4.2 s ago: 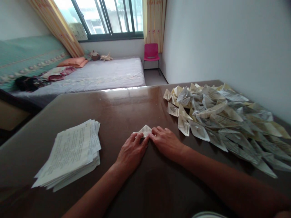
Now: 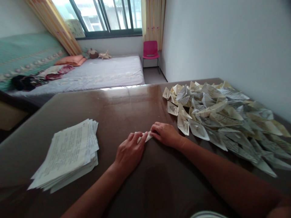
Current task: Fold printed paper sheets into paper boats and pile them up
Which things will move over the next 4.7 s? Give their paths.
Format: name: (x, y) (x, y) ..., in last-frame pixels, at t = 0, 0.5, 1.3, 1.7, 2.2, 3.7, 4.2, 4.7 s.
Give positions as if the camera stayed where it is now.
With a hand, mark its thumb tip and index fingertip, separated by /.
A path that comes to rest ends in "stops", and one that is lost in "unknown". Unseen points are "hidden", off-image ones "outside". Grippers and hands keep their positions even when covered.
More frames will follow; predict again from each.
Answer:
folded printed paper sheet: (145, 136) (143, 134) (144, 135) (144, 137) (142, 147) (143, 132) (146, 132) (149, 134)
left hand: (143, 142)/(147, 134) (146, 145)/(149, 139) (141, 138)/(142, 128) (142, 140)/(144, 128) (145, 146)/(140, 140) unknown
right hand: (151, 134)/(153, 134) (151, 132)/(154, 132) (151, 135)/(151, 135) (151, 135)/(151, 133) (150, 137)/(149, 136) (151, 128)/(152, 121) (151, 134)/(150, 127) (155, 134)/(154, 129)

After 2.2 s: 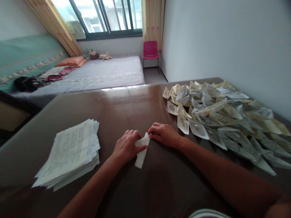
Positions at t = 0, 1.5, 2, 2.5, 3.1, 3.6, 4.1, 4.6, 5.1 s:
folded printed paper sheet: (142, 147) (143, 131) (146, 132) (149, 134) (150, 135) (149, 133) (148, 133) (147, 133) (149, 135)
right hand: (150, 136)/(149, 135) (151, 127)/(152, 121) (152, 134)/(150, 127) (155, 133)/(154, 128) (155, 138)/(155, 138) (156, 130)/(158, 131) (156, 134)/(156, 134) (160, 138)/(157, 137) (154, 132)/(156, 132)

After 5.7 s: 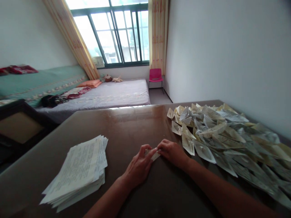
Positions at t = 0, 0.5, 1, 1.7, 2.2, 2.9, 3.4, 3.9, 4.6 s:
folded printed paper sheet: (155, 156) (153, 155) (153, 155) (152, 151) (151, 151) (151, 154) (150, 150) stops
left hand: (151, 161)/(157, 149) (148, 161)/(156, 148) (148, 160)/(155, 148) (144, 149)/(148, 149) (145, 152)/(145, 158) (147, 153)/(145, 161) (148, 153)/(148, 145) (149, 155)/(150, 148) (151, 157)/(152, 147)
right hand: (159, 152)/(159, 151) (158, 151)/(158, 150) (156, 154)/(154, 154) (159, 149)/(158, 153) (159, 151)/(159, 153) (153, 162)/(151, 152) (155, 156)/(151, 149) (154, 156)/(151, 150) (157, 152)/(154, 149)

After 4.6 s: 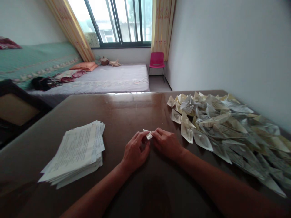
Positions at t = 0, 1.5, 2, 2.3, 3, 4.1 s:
folded printed paper sheet: (149, 135) (151, 146) (150, 145) stops
left hand: (148, 143)/(150, 134) (146, 144)/(148, 134) (142, 146)/(146, 144) (142, 147)/(146, 147) (149, 154)/(153, 146) (144, 146)/(145, 146)
right hand: (154, 139)/(151, 136) (153, 140)/(152, 138) (160, 144)/(154, 142) (160, 145)/(155, 144) (153, 146)/(148, 138) (155, 142)/(155, 143)

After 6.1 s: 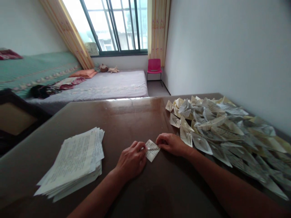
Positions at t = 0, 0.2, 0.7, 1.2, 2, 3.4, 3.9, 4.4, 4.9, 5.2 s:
folded printed paper sheet: (151, 150) (152, 152) (150, 159) (148, 145) (150, 152) (150, 147) stops
left hand: (145, 155)/(149, 151) (148, 154)/(148, 155) (148, 153)/(150, 152) (145, 148)/(144, 147) (148, 160)/(151, 159) (146, 149)/(149, 145) (141, 157)/(148, 152) (140, 158)/(147, 152) (146, 155)/(146, 148) (146, 155)/(147, 150)
right hand: (159, 146)/(157, 146) (153, 146)/(155, 144) (150, 153)/(151, 151) (150, 148)/(152, 147) (155, 155)/(152, 155) (155, 147)/(155, 145) (160, 155)/(155, 150) (162, 156)/(159, 154) (154, 154)/(150, 145) (156, 154)/(154, 144)

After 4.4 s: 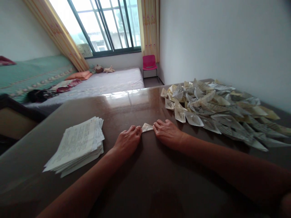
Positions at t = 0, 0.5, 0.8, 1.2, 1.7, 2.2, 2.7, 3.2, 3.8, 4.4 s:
folded printed paper sheet: (147, 128) (146, 128) (148, 127) (147, 129) (149, 130) (151, 130) (147, 133) (147, 135) (146, 136) (145, 133)
left hand: (137, 136)/(143, 132) (143, 133)/(143, 128) (143, 133)/(143, 129) (141, 134)/(144, 127) (145, 134)/(145, 126) (145, 132)/(146, 125) (146, 132)/(145, 127) (145, 131)/(146, 128) (146, 132)/(145, 131) (146, 138)/(148, 128)
right hand: (157, 132)/(155, 132) (150, 132)/(146, 125) (152, 132)/(149, 123) (150, 138)/(148, 124) (150, 127)/(148, 127) (150, 128)/(149, 124) (147, 132)/(146, 127) (147, 131)/(144, 126) (146, 136)/(145, 133) (150, 136)/(144, 130)

